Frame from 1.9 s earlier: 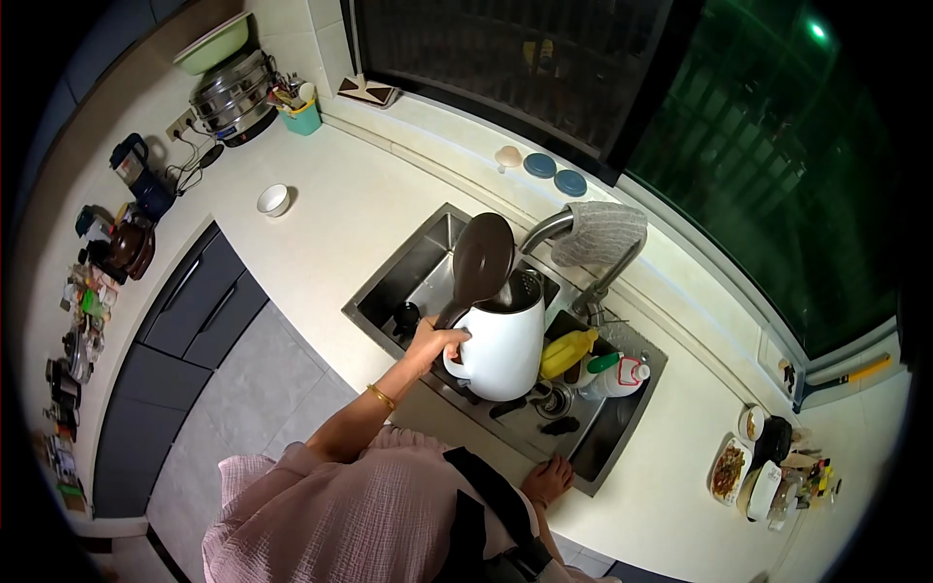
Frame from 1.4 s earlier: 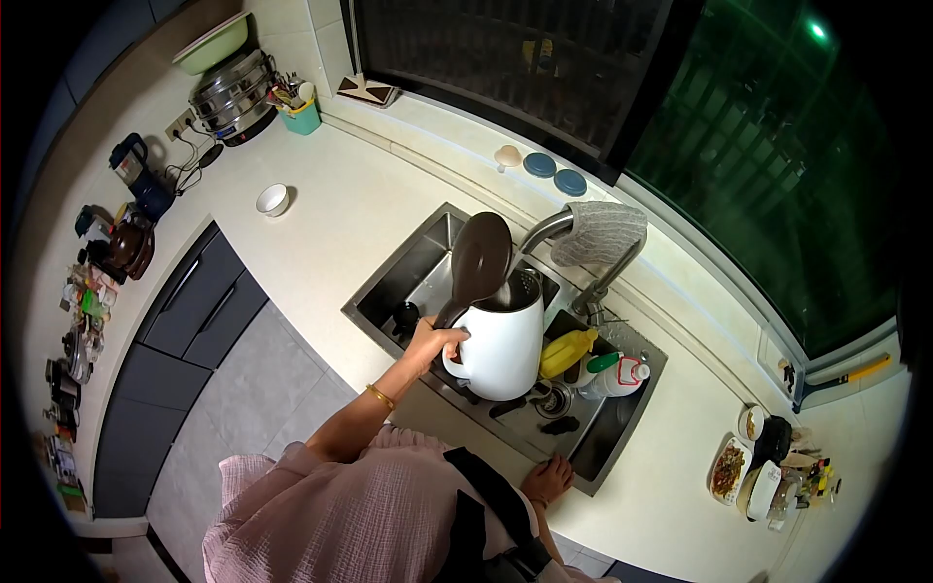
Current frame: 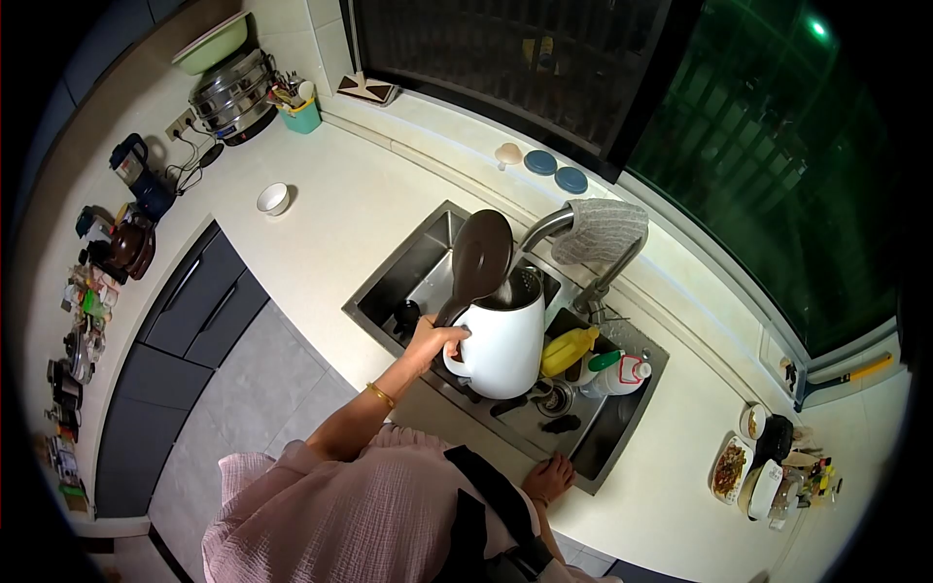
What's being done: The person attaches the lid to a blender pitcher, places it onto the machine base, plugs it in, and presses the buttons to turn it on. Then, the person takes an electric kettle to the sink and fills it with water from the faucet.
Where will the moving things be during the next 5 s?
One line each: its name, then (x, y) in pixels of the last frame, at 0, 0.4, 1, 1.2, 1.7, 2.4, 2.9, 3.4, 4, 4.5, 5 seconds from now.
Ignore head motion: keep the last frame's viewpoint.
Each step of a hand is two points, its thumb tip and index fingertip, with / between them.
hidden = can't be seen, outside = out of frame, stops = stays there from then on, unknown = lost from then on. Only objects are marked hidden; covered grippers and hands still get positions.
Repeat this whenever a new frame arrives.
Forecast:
white electric kettle with brown lid: (497, 331) (497, 331) (498, 331) (498, 332) (496, 331) (489, 318) (490, 308) (484, 314) (480, 312) (487, 310) (490, 304)
left hand: (464, 332)/(459, 340) (465, 332)/(460, 338) (466, 333)/(460, 337) (466, 333)/(461, 337) (463, 332)/(460, 336) (456, 325)/(453, 326) (460, 319)/(454, 319) (458, 322)/(453, 322) (460, 313)/(450, 320) (439, 289)/(451, 318) (421, 275)/(451, 307)

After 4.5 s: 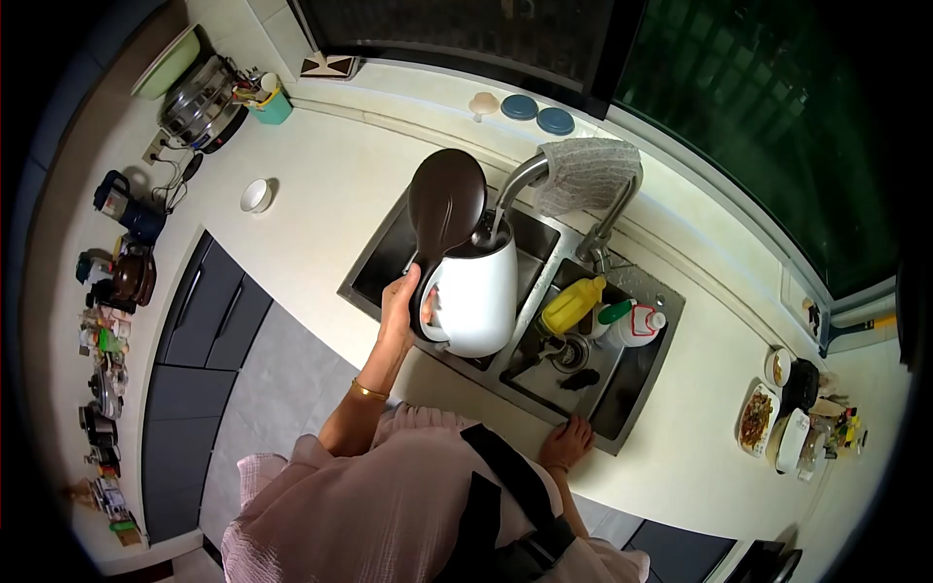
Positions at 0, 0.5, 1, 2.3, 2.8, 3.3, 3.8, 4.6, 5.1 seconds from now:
left hand: (413, 264)/(432, 292) (389, 254)/(429, 281) (393, 266)/(429, 292) (403, 287)/(427, 293) (398, 271)/(430, 284) (406, 283)/(433, 297) (406, 284)/(432, 296) (402, 280)/(430, 293) (406, 291)/(435, 302)

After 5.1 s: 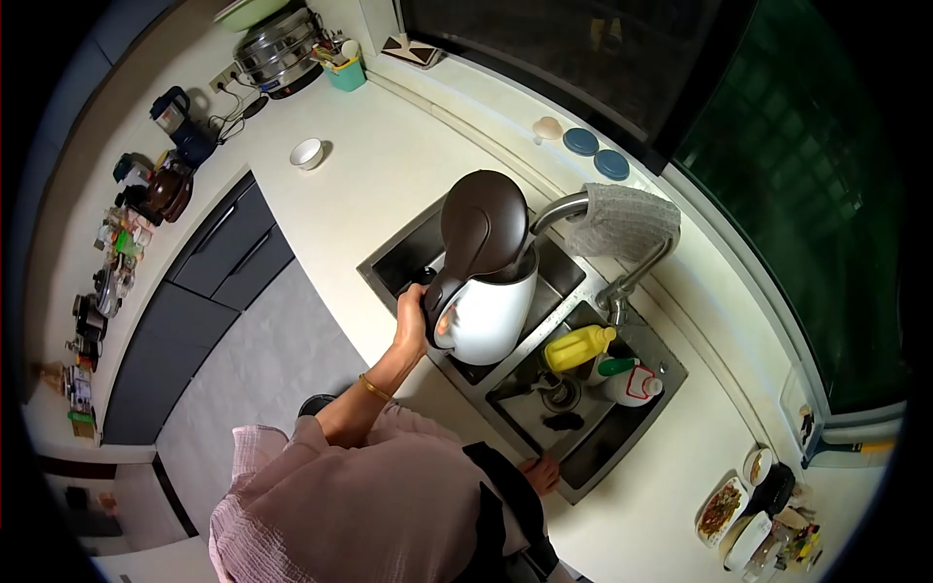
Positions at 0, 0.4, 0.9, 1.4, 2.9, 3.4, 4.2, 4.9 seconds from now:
white electric kettle with brown lid: (487, 291) (487, 294) (488, 292) (489, 286) (492, 302) (496, 308) stops
right hand: (537, 461)/(548, 454) (536, 462)/(546, 454) (536, 461)/(546, 453) (546, 384)/(542, 377) (542, 342)/(531, 350) (543, 349)/(532, 351) stops

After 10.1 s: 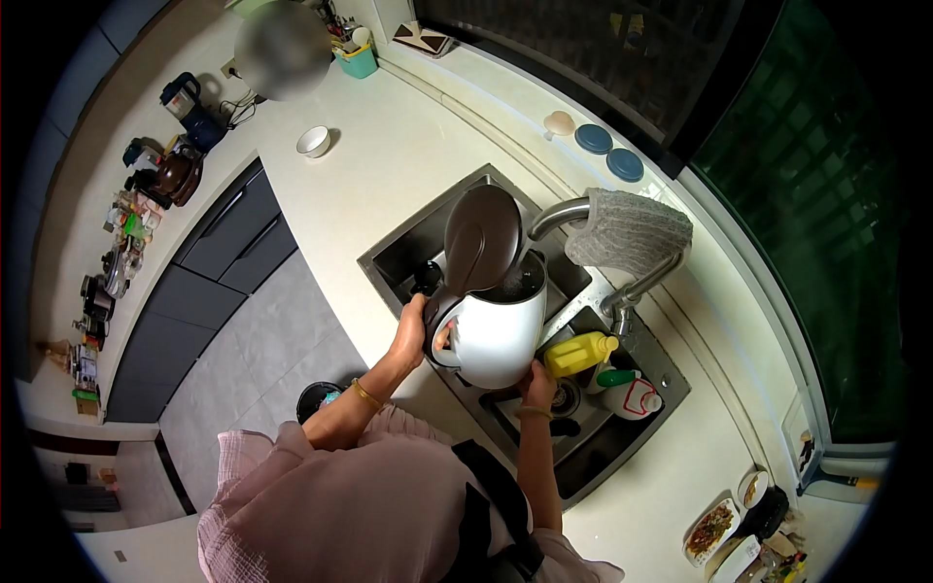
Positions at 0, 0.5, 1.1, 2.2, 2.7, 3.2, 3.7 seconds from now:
white electric kettle with brown lid: (493, 316) (492, 317) (492, 316) (485, 296) (484, 294) (448, 276) (270, 244)
left hand: (422, 294)/(448, 321) (423, 295)/(448, 321) (420, 296)/(447, 322) (422, 283)/(440, 303) (414, 287)/(438, 298) (377, 283)/(398, 291) (267, 258)/(279, 271)
right hand: (536, 361)/(528, 361) (537, 359)/(529, 360) (537, 361)/(530, 361) (544, 364)/(540, 360) (626, 346)/(628, 343) (578, 339)/(585, 329) (258, 250)/(253, 198)

